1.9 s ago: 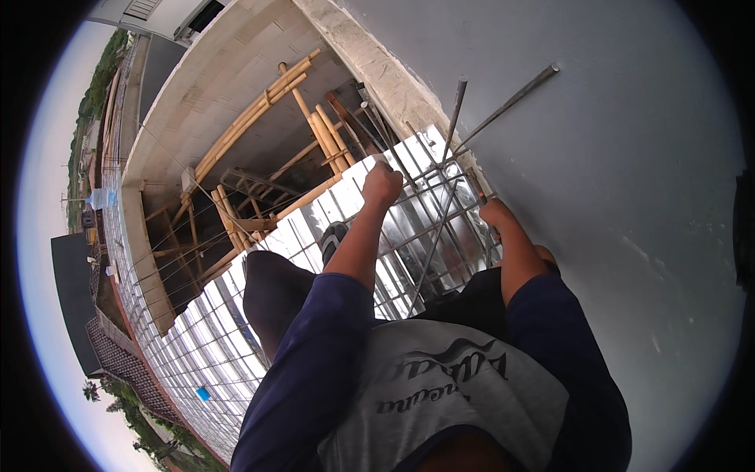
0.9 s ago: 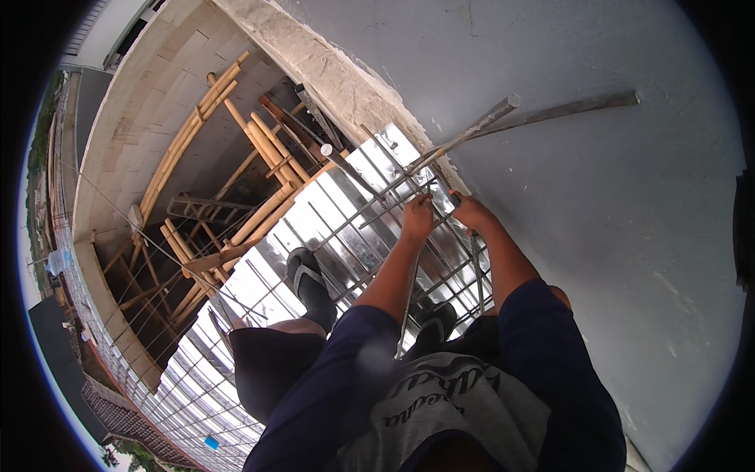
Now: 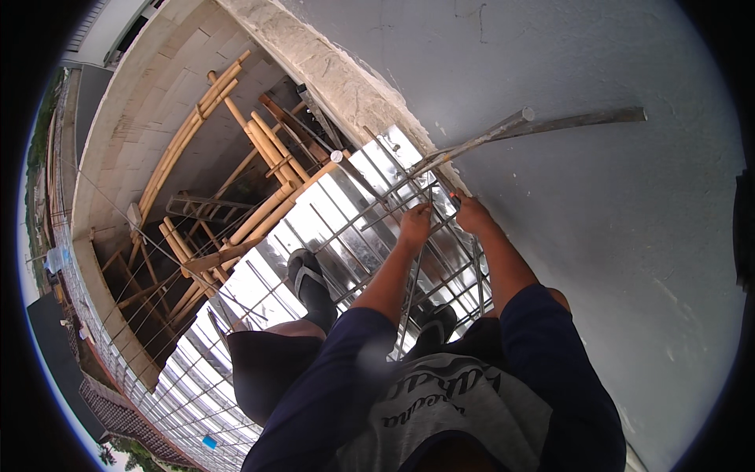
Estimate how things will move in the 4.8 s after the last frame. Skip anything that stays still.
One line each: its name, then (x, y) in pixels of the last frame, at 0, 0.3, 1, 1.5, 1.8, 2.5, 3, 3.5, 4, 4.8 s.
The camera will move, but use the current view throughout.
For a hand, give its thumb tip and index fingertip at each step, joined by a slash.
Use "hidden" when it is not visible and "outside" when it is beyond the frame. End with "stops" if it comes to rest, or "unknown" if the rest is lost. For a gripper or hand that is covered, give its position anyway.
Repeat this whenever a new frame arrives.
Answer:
long steel rebar rod: (543, 125) (543, 125) (543, 125) (543, 125) (543, 125) (496, 107) (480, 137) (474, 128) (528, 44) (524, 46)
left hand: (429, 210)/(430, 209) (434, 210)/(437, 212) (457, 182)/(455, 191) (479, 225)/(465, 228) (626, 169)/(623, 113) (557, 51)/(546, 32) (538, 45)/(532, 29) (551, 55)/(534, 42) (563, 57)/(548, 43) (559, 63)/(551, 46)
right hand: (464, 213)/(461, 189) (446, 214)/(450, 212) (448, 216)/(458, 212) (465, 210)/(471, 200) (462, 205)/(468, 199) (466, 202)/(474, 192) (439, 215)/(440, 221) (437, 226)/(444, 228) (462, 205)/(467, 191) (443, 206)/(448, 214)

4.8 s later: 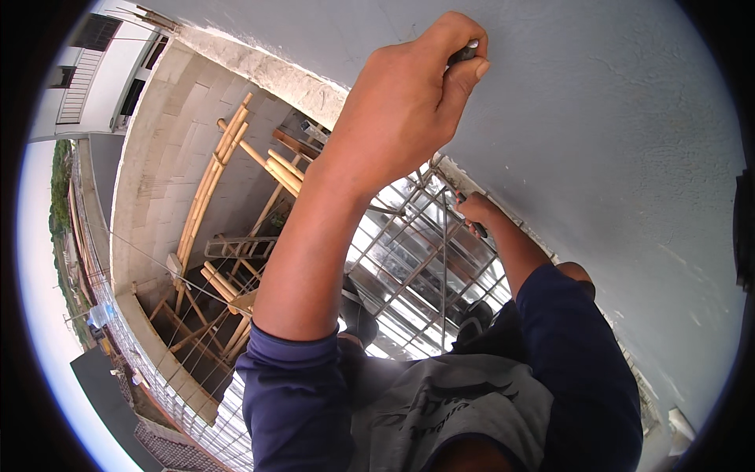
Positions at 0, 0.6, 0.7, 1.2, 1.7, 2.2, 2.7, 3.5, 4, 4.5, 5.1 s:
metal pliers with orange and black handles: (458, 195) (444, 200) (443, 200) (456, 202) (456, 203) (458, 196) (458, 194) (453, 205) (457, 206) (449, 200) (445, 201)
long steel rebar rod: (462, 54) (463, 56) (445, 141) (454, 148) (486, 80) (497, 81) (489, 87) (475, 93) (475, 107) (464, 128) (464, 128)
left hand: (482, 68)/(470, 54) (485, 64)/(468, 53) (484, 63)/(465, 53) (496, 89)/(485, 70) (507, 98)/(487, 74) (507, 104)/(481, 86) (503, 110)/(481, 92) (490, 112)/(469, 93) (483, 121)/(460, 88) (394, 248)/(385, 211) (438, 221)/(429, 222)
right hand: (457, 208)/(464, 214) (437, 217)/(441, 222) (436, 219)/(439, 223) (452, 218)/(455, 222) (454, 217)/(457, 221) (458, 212)/(466, 210) (465, 208)/(471, 200) (453, 226)/(460, 224) (464, 214)/(467, 219) (450, 213)/(453, 218) (453, 211)/(462, 202)

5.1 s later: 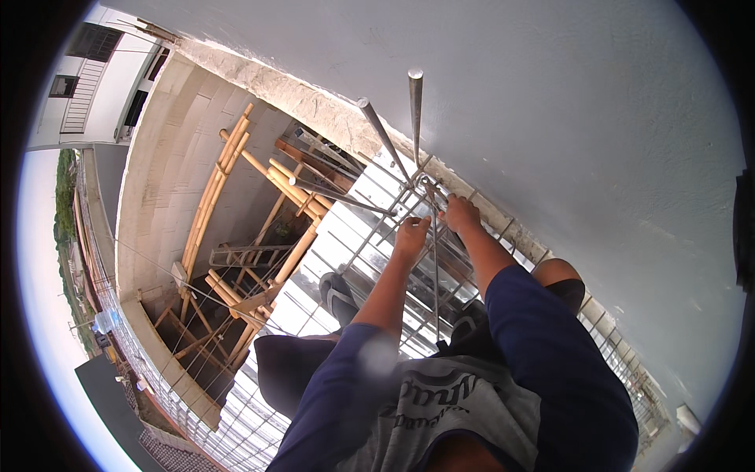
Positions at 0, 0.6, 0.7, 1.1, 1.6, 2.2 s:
metal pliers with orange and black handles: (435, 199) (455, 228) (438, 247) (425, 276) stops
left hand: (428, 219)/(420, 221) (425, 212)/(428, 216) (424, 215)/(427, 218) (418, 219)/(420, 205) (415, 224)/(421, 211) (415, 231)/(422, 217)
right hand: (444, 210)/(454, 200) (443, 246)/(463, 236) (433, 273)/(450, 255) (429, 269)/(434, 263) (430, 178)/(427, 179) (424, 175)/(425, 177)

